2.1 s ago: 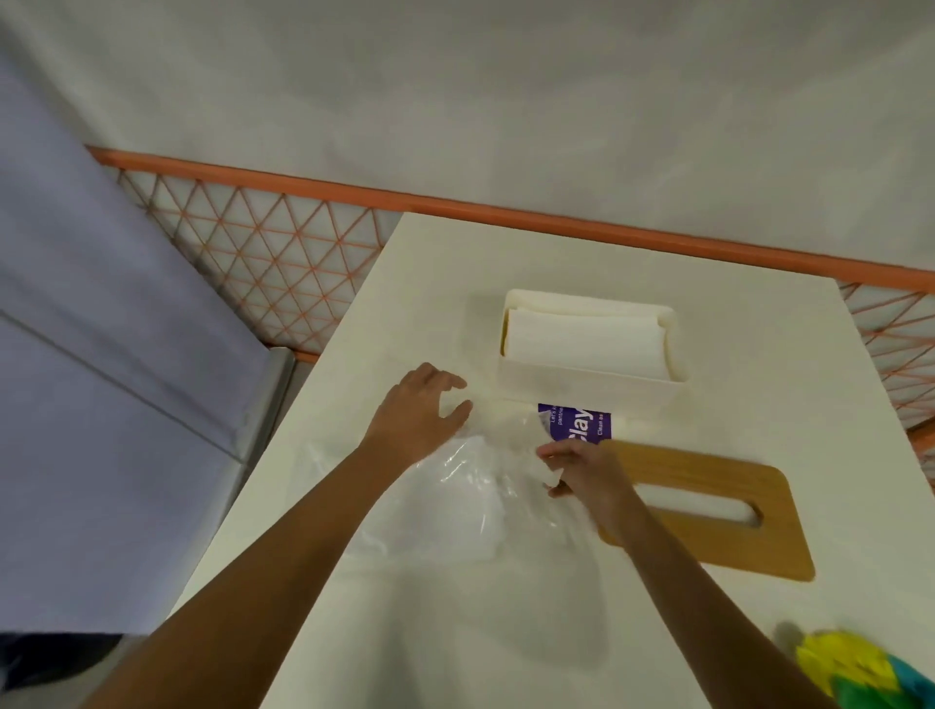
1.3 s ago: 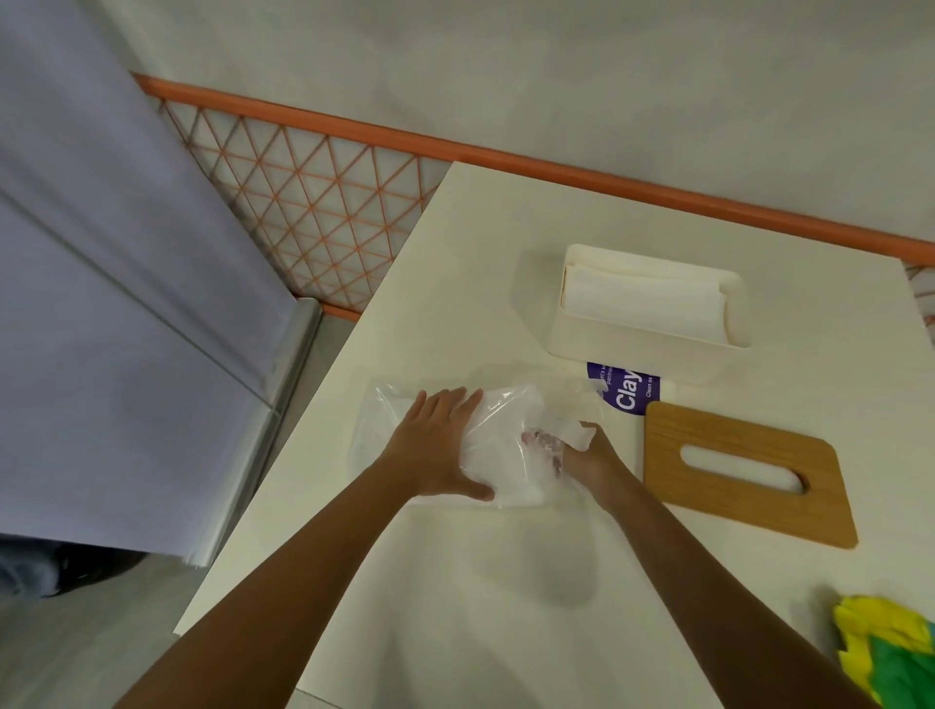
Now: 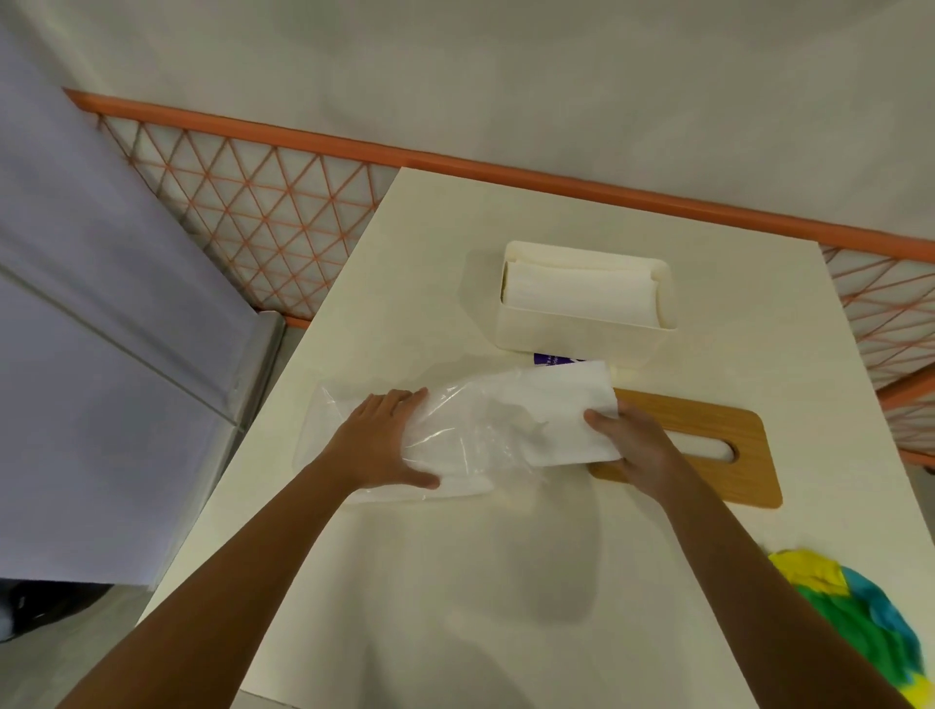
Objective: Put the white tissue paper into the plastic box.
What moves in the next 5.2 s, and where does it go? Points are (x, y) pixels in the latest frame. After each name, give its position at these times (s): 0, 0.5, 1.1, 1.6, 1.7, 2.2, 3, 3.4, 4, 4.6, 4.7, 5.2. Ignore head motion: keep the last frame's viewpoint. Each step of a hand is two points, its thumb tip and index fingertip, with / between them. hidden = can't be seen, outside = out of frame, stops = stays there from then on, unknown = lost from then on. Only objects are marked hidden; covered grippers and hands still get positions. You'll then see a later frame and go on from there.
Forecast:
stack of white tissues: (538, 417) (644, 374) (636, 293) (595, 278) (591, 282) (587, 291) stops
stack of white tissues: hidden hidden hidden hidden hidden hidden hidden hidden (436, 446) (462, 439) (463, 439) (473, 437)
left hand: (443, 481)/(425, 384) (505, 388)/(462, 340) (555, 285)/(545, 284) (525, 257)/(521, 247) (521, 261)/(520, 253) (524, 279)/(514, 250) (484, 344)/(470, 320) (458, 488)/(419, 392) (451, 490)/(422, 394) (448, 487)/(416, 390) stops
right hand: (581, 412)/(582, 400) (724, 360)/(719, 342) (720, 290)/(715, 272) (656, 282)/(662, 269) (650, 287)/(656, 274) (639, 299)/(660, 271) (586, 384)/(585, 375) (520, 433)/(521, 435) (476, 441)/(495, 426) (526, 428)/(515, 423) (516, 423)/(520, 419) (536, 419)/(532, 407)

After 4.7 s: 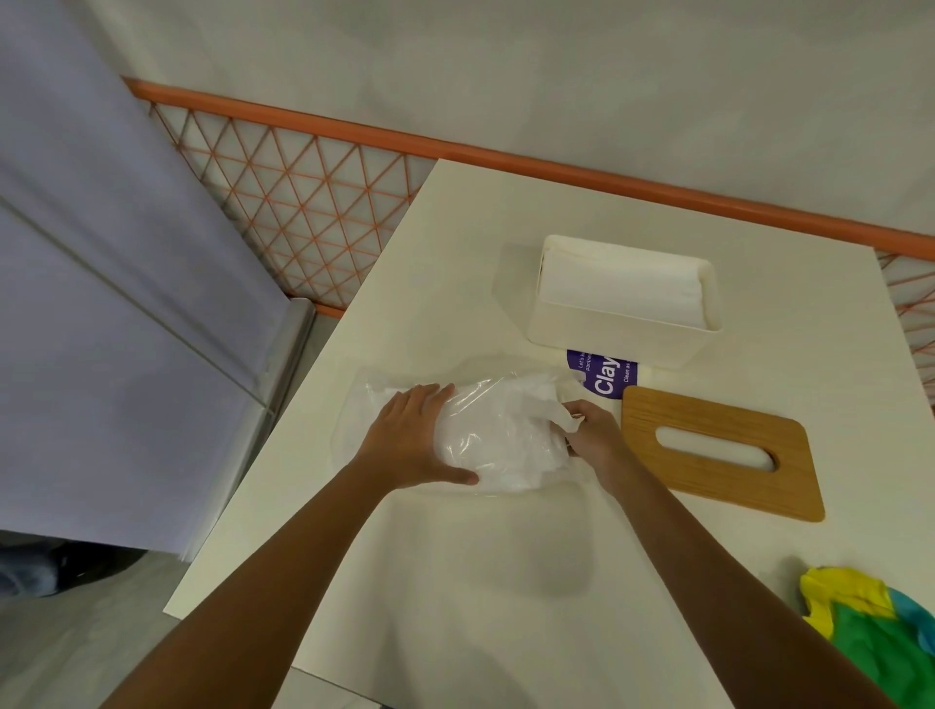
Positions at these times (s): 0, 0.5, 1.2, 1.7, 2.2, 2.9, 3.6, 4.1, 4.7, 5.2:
stack of white tissues: (494, 431) (503, 430) (520, 417) (538, 412) (536, 427) (691, 370) (715, 282) (672, 288) (664, 228) (656, 260)
left hand: (479, 478)/(450, 380) (478, 474)/(449, 377) (478, 475)/(447, 380) (469, 470)/(444, 376) (471, 469)/(449, 380) (501, 372)/(475, 348) (564, 257)/(604, 290) (602, 262)/(600, 272) (591, 253)/(589, 222) (613, 267)/(612, 229)
right hand: (548, 419)/(552, 415) (568, 415)/(564, 404) (564, 411)/(562, 402) (578, 398)/(576, 391) (569, 433)/(563, 418) (748, 370)/(748, 345) (802, 287)/(793, 258) (739, 288)/(724, 276) (715, 247)/(724, 218) (699, 292)/(697, 255)

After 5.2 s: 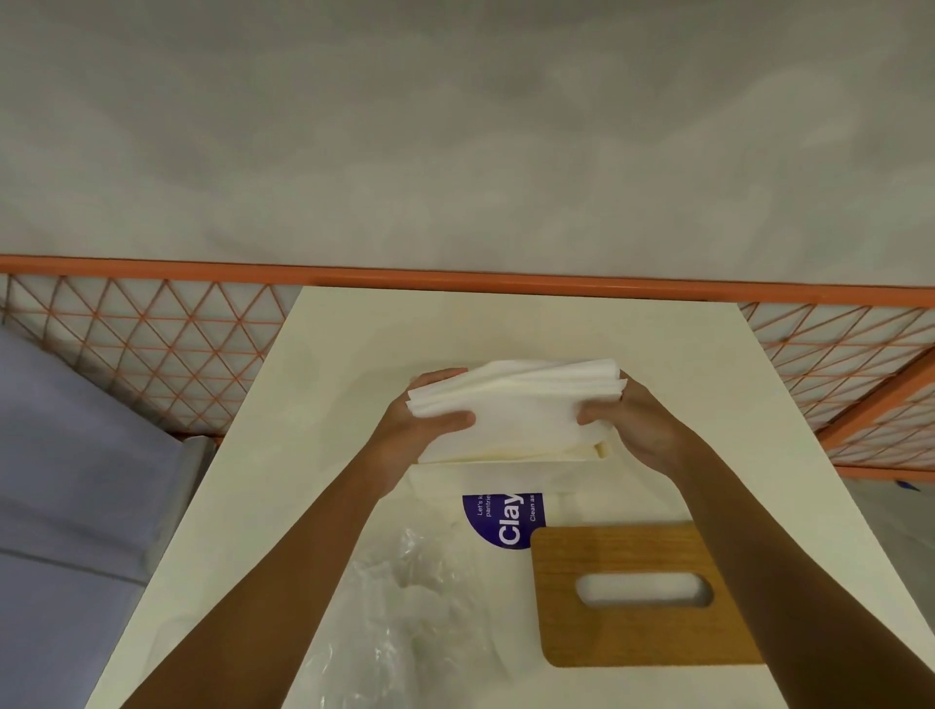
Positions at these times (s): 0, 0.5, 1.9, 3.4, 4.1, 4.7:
stack of white tissues: (516, 406) (513, 424) (501, 419) (434, 508) stops
stack of white tissues: hidden hidden hidden hidden (332, 670) (349, 651)
clear plastic tissue bag: (387, 621) (387, 621) (387, 621) (387, 621) (344, 637) (344, 627)
left hand: (474, 418)/(466, 373) (480, 425)/(473, 384) (430, 412)/(410, 379) (359, 603)/(345, 531) outside/(313, 591) outside/(304, 587)
right hand: (574, 423)/(565, 376) (515, 419)/(509, 355) (571, 395)/(579, 357) (459, 597)/(457, 600) (406, 646)/(402, 612) (420, 623)/(396, 592)

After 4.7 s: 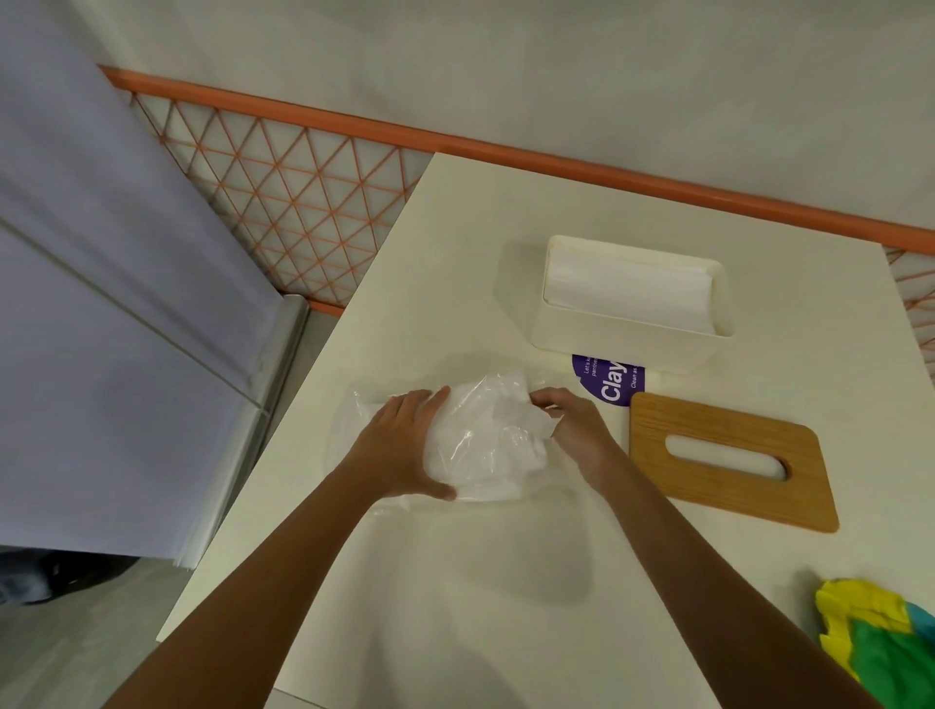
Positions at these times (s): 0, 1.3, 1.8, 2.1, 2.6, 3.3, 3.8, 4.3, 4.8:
stack of white tissues: (478, 436) (571, 419) (713, 372) (789, 302) (730, 245) (674, 258) (666, 261) (650, 279) (650, 279)
clear plastic tissue bag: (446, 441) (446, 444) (446, 435) (471, 447) (471, 447) (471, 447) (471, 447) (471, 447) (450, 440)
left hand: (460, 495)/(445, 384) (458, 485)/(448, 389) (514, 446)/(468, 351) (606, 308)/(564, 302) (585, 245)/(589, 233) (562, 262)/(553, 236) (589, 286)/(583, 273) (550, 301)/(552, 279) (473, 495)/(448, 386)
right hand: (539, 428)/(520, 404) (606, 403)/(600, 386) (762, 335)/(755, 316) (845, 282)/(838, 257) (747, 270)/(744, 252) (704, 293)/(721, 267) (662, 301)/(653, 288) (638, 317)/(623, 307) (558, 438)/(564, 437)

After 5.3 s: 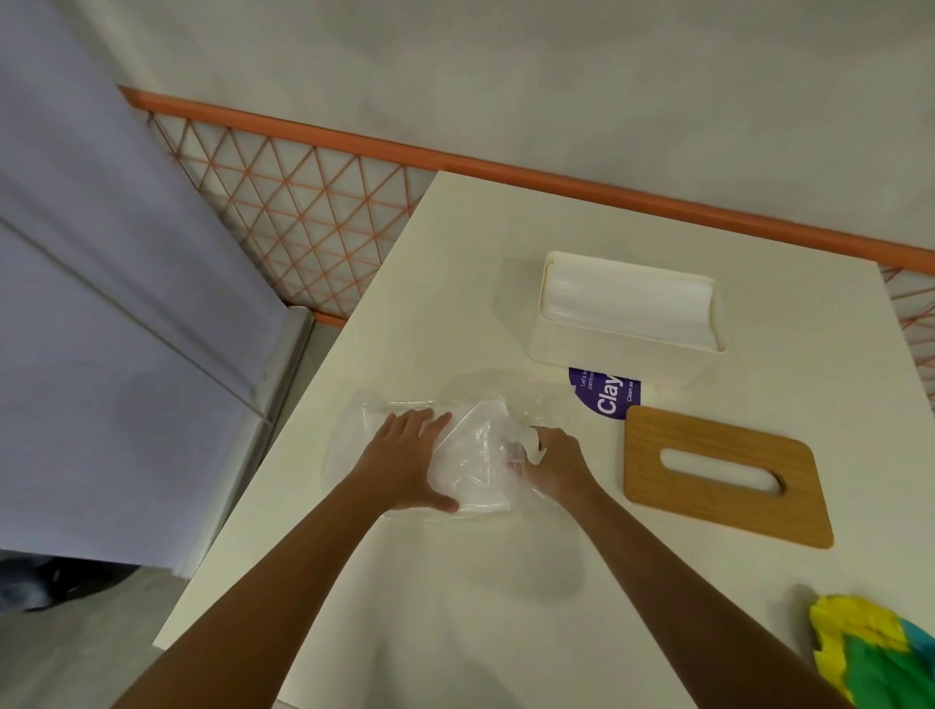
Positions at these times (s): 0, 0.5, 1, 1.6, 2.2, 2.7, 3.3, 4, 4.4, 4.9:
stack of white tissues: (456, 456) (467, 450) (484, 449) (493, 446) (540, 434) (625, 401) (677, 329) (653, 246) (648, 275) (642, 290)
left hand: (461, 505)/(449, 406) (457, 504)/(443, 398) (454, 502)/(442, 398) (454, 496)/(442, 395) (450, 495)/(440, 400) (446, 498)/(430, 395) (593, 325)/(599, 311) (581, 247)/(573, 222) (601, 241)/(572, 201) (599, 235)/(596, 232)
right hand: (503, 450)/(515, 443) (513, 435)/(504, 426) (533, 441)/(533, 420) (537, 448)/(530, 434) (579, 419)/(578, 404) (691, 371)/(690, 352) (777, 319)/(770, 297) (719, 257)/(720, 241) (724, 267)/(729, 262) (721, 234)/(701, 237)

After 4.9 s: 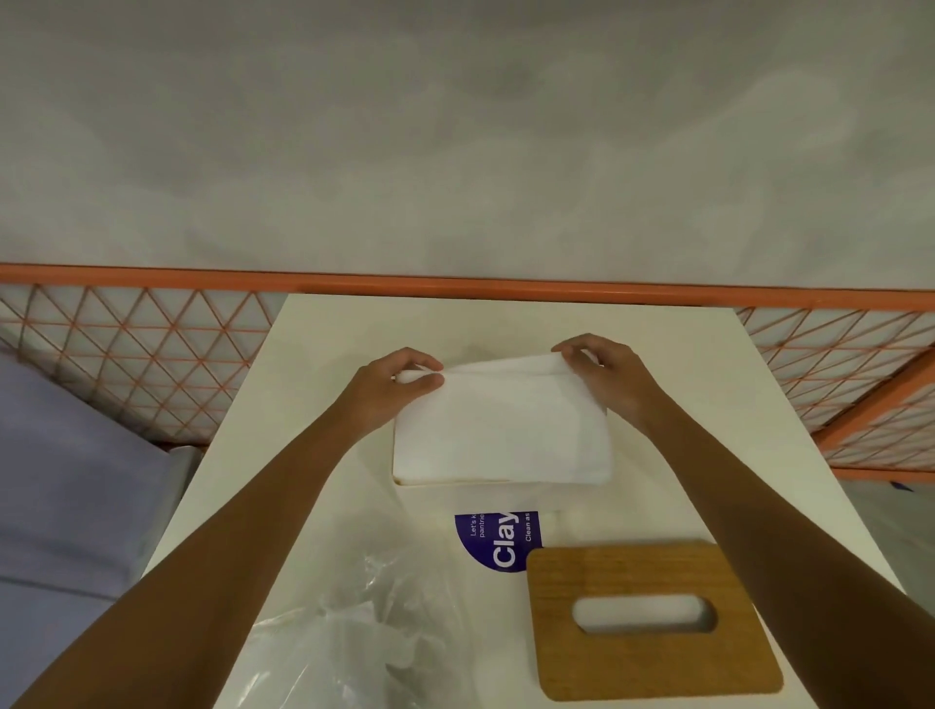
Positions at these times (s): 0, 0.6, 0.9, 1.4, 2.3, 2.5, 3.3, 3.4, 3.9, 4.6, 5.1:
stack of white tissues: hidden hidden hidden hidden hidden hidden outside outside outside (304, 703) (327, 692)
clear plastic tissue bag: (358, 640) (358, 640) (358, 640) (358, 640) (358, 640) (358, 640) (333, 649) stops
left hand: (441, 371)/(440, 364) (433, 383)/(427, 375) (437, 396)/(428, 360) (489, 464)/(494, 425) (360, 535)/(363, 492) (322, 641)/(305, 551) outside/(281, 623) outside/(283, 624) outside/(281, 622) outside/(267, 623) outside/(271, 620)
right hand: (567, 345)/(550, 349) (574, 372)/(565, 374) (573, 394)/(570, 359) (510, 429)/(509, 394) (463, 520)/(452, 497) (454, 603)/(444, 583) (373, 682)/(377, 639) (358, 673)/(372, 631) (350, 684)/(355, 667) (362, 646)/(359, 667) (407, 654)/(398, 624)

